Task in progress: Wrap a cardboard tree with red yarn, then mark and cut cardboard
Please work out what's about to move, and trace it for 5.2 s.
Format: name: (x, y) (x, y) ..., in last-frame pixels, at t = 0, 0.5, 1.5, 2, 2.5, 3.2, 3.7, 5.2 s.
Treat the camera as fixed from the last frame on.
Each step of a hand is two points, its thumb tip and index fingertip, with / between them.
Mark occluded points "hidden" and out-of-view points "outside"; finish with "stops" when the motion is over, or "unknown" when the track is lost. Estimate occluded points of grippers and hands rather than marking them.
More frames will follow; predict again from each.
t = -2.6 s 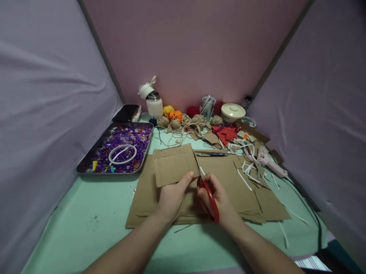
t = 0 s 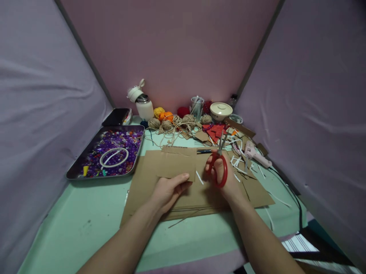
red-handled scissors: (218, 160) (217, 163) (225, 170) (236, 186) (245, 188) stops
small cardboard piece: (177, 164) (185, 154) (176, 139) (177, 139) (194, 154) (188, 152) (185, 164) (189, 150)
left hand: (189, 175)/(188, 176) (184, 169)/(182, 160) (175, 167)/(171, 158) (175, 169)/(171, 159) (190, 185)/(191, 170) (192, 180)/(187, 160) (184, 175)/(185, 169) (183, 174)/(183, 164)
right hand: (216, 157)/(213, 153) (205, 166)/(208, 156) (214, 166)/(222, 153) (236, 183)/(241, 177) (207, 155)/(207, 159) (193, 175)/(194, 164) (198, 167)/(196, 168) (205, 163)/(202, 159)

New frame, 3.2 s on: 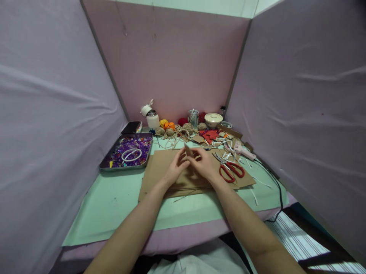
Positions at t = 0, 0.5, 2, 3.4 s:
small cardboard piece: (188, 153) (185, 164) (187, 152) (183, 166)
left hand: (188, 160)/(185, 150) (182, 157)/(184, 156) (182, 158)/(183, 154) (176, 153)/(180, 154)
right hand: (189, 158)/(190, 152) (193, 153)/(192, 155) (197, 151)/(196, 150) (189, 159)/(187, 158)

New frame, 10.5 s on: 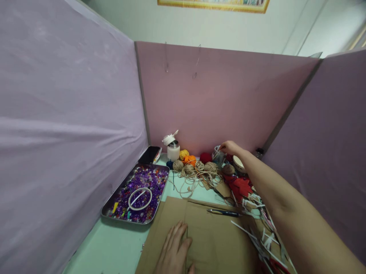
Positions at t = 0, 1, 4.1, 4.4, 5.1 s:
left hand: (181, 262)/(191, 243) outside unknown
right hand: (219, 149)/(219, 148) (240, 235)/(230, 223) (232, 214)/(229, 209) (227, 218)/(223, 211) (218, 225)/(214, 220)

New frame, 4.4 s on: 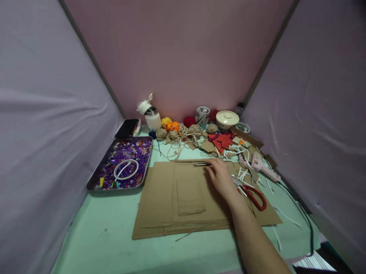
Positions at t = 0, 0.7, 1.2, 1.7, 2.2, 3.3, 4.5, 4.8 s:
right hand: (208, 167)/(205, 163) (200, 174)/(197, 171) (203, 170)/(199, 168) (218, 166)/(214, 161) (240, 157)/(239, 156) (158, 184)/(158, 181) (203, 182)/(199, 183) (203, 163)/(199, 163)

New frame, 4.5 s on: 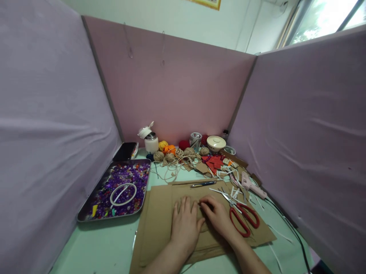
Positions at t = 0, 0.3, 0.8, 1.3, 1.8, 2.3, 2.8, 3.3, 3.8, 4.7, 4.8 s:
dark blue pen: (204, 183) (204, 183) (204, 183) (204, 183) (204, 179) (215, 176) (209, 187) (239, 182) (210, 188) (205, 209) (205, 210)
left hand: (202, 217)/(197, 203) (201, 217)/(196, 202) (200, 215)/(197, 202) (200, 215)/(198, 203) (202, 217)/(197, 203) (204, 217)/(197, 202) (201, 213)/(193, 200) (205, 243)/(199, 224) (194, 222)/(191, 207) (195, 219)/(193, 208) (196, 219)/(192, 208)
right hand: (204, 203)/(200, 204) (202, 184)/(199, 183) unknown

